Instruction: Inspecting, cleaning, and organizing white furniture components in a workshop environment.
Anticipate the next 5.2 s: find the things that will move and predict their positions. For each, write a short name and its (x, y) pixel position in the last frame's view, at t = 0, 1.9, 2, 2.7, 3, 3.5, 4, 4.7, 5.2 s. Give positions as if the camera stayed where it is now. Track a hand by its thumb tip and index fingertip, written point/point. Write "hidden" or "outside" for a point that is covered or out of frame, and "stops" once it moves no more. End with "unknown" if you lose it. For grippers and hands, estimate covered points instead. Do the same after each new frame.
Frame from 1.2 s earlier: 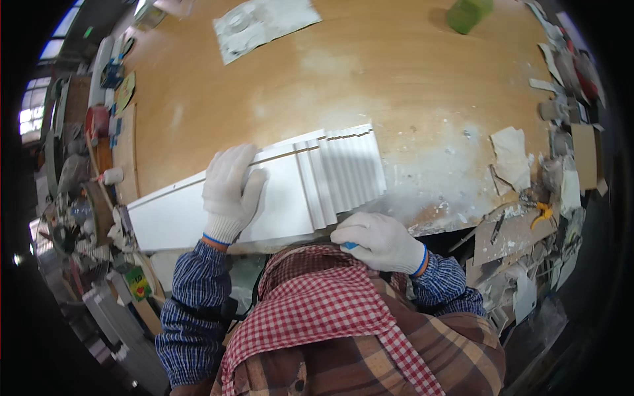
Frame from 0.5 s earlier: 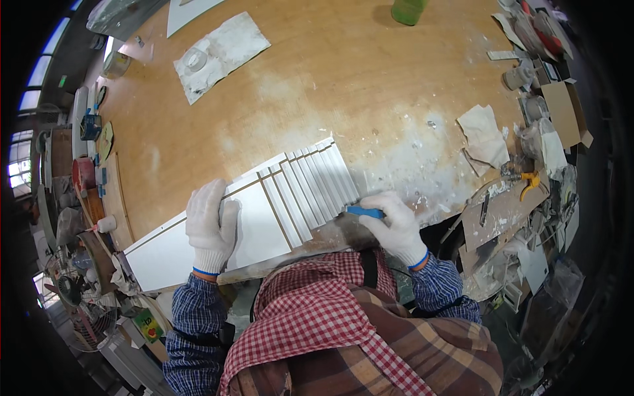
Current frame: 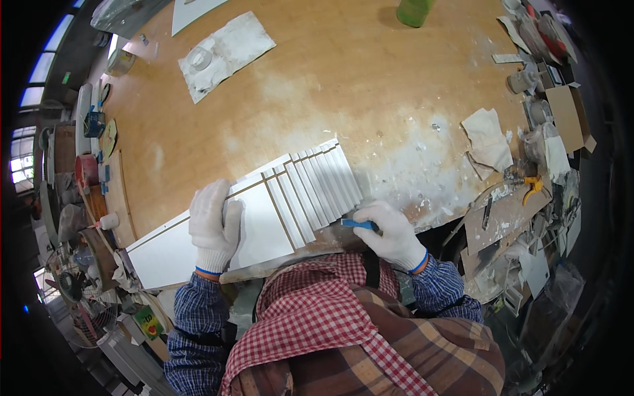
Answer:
stack of long white panels: (250, 218) (197, 238) (196, 233) (199, 242) (207, 229) (203, 223) (259, 203) (241, 193) (253, 200)
small blue scraper: (359, 225) hidden hidden (255, 37) (281, 30) (275, 41) stops
left hand: (234, 204)/(227, 186) (261, 189)/(249, 184) (259, 185)/(247, 180) (242, 220)/(229, 204) (257, 208)/(244, 193) (251, 206)/(238, 187) (137, 249)/(126, 244) (150, 230)/(153, 219) (168, 212)/(182, 205)
right hand: (359, 231)/(358, 217) (273, 28)/(273, 28) (273, 24)/(275, 26) (269, 45)/(268, 41) (296, 36)/(297, 27) (298, 49)/(302, 27) (377, 145)/(373, 143) (363, 142)/(348, 150) (397, 194)/(379, 180)

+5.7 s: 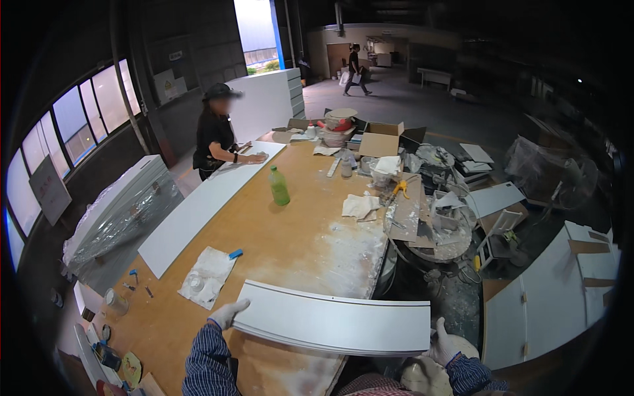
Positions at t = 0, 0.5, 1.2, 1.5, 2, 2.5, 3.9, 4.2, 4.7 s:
stack of long white panels: (332, 320) (327, 314) (304, 323) (284, 324) (275, 334) (277, 331) (312, 342) (302, 365) (294, 363)
left hand: (245, 302)/(250, 307) (250, 331)/(237, 322) outside outside outside/(245, 395) unknown
right hand: (440, 315)/(415, 328) (416, 305)/(404, 314) (340, 389)/(344, 395) outside (329, 330)/(329, 337) (288, 260)/(290, 269) (321, 273)/(326, 279) (322, 274)/(336, 277) (334, 258)/(337, 273)

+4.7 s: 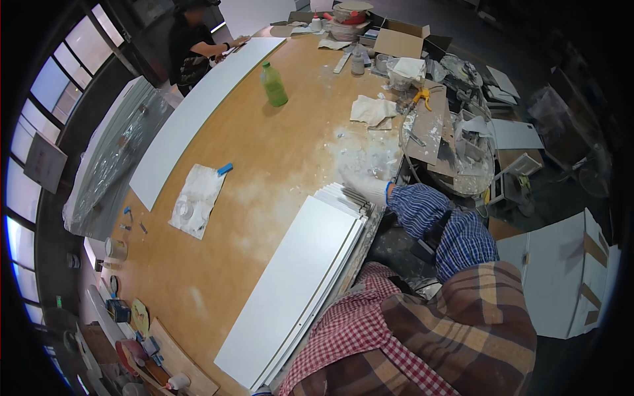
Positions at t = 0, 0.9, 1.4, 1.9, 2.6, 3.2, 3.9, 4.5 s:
stack of long white panels: (292, 287) (296, 290) (296, 290) (306, 291) (317, 314) (322, 315) (329, 308) (317, 289)
small blue scraper: (225, 169) (225, 169) (225, 169) (225, 169) (226, 173) (216, 173) (234, 163) (308, 184)
right hand: (338, 173)/(341, 188) (401, 178)/(392, 187) (370, 262)/(366, 264) (373, 257)/(360, 262) (232, 177)/(231, 167) (219, 171)/(211, 171) (242, 158)/(233, 158) (315, 183)/(303, 184)

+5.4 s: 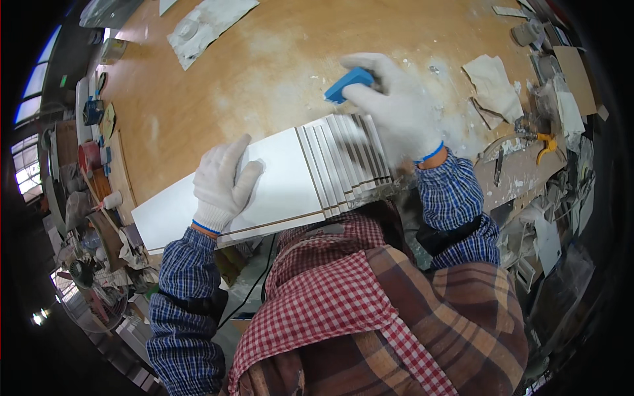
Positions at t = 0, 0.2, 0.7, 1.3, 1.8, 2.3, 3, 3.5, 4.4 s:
stack of long white panels: (272, 183) (273, 183) (274, 180) (273, 172) (269, 179) (274, 171) (282, 160) (282, 167) (275, 177)
small blue scraper: (348, 85) (389, 108) (406, 194) (411, 200) (380, 115) (394, 188) (380, 195) (444, 195) (423, 117)
left hand: (255, 167)/(245, 139) (253, 164)/(245, 138) (247, 154)/(239, 131) (246, 151)/(237, 129) (247, 159)/(238, 135) (254, 147)/(244, 124) (266, 131)/(254, 110) (253, 143)/(245, 120) (246, 164)/(239, 139)
right hand: (353, 89)/(343, 70) (396, 103)/(385, 92) (406, 192)/(404, 172) (407, 198)/(410, 182) (377, 116)/(374, 99) (393, 186)/(392, 170) (373, 193)/(380, 178) (455, 199)/(454, 185) (432, 122)/(430, 114)

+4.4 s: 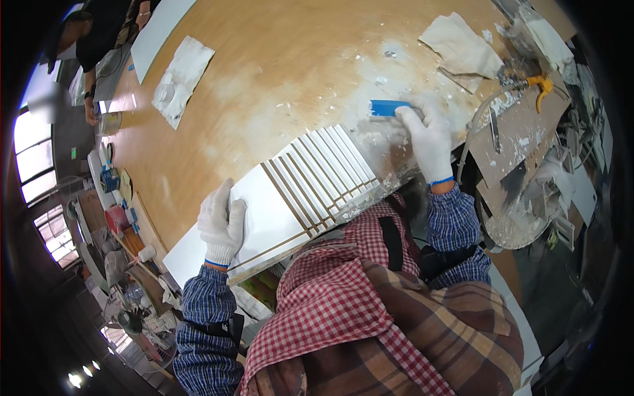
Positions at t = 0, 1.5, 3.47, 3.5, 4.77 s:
stack of long white panels: (269, 208) (265, 200) (244, 211) (242, 214) (237, 200)
small blue scraper: (390, 108) (397, 95) stops
left hand: (239, 203)/(228, 184) (195, 246)/(208, 233) (188, 200)/(201, 208) (182, 203)/(197, 210) (203, 202)/(210, 193)
right hand: (400, 111)/(400, 102) (382, 131)/(376, 114) (401, 92)/(390, 96) (397, 91)/(387, 96) (212, 80)/(219, 85)

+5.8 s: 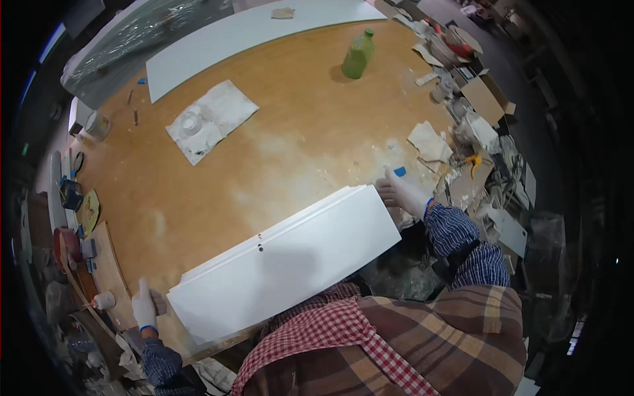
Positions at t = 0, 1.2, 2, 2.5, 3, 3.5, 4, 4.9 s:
stack of long white panels: (287, 262) (253, 266) (265, 259) stops
small blue scraper: (399, 171) (399, 171) (384, 173) (390, 177) (385, 251) (377, 249) (392, 244) (382, 245)
left hand: (153, 284)/(166, 292) (142, 321)/(154, 312) (176, 294)/(156, 280) (281, 235)/(262, 219) stops
right hand: (387, 171)/(374, 187) (312, 244)/(332, 220) (384, 169)/(394, 165) (396, 175)/(392, 170) (371, 255)/(369, 245) (363, 251)/(363, 240) (376, 246)/(379, 236) (367, 248)/(368, 239)

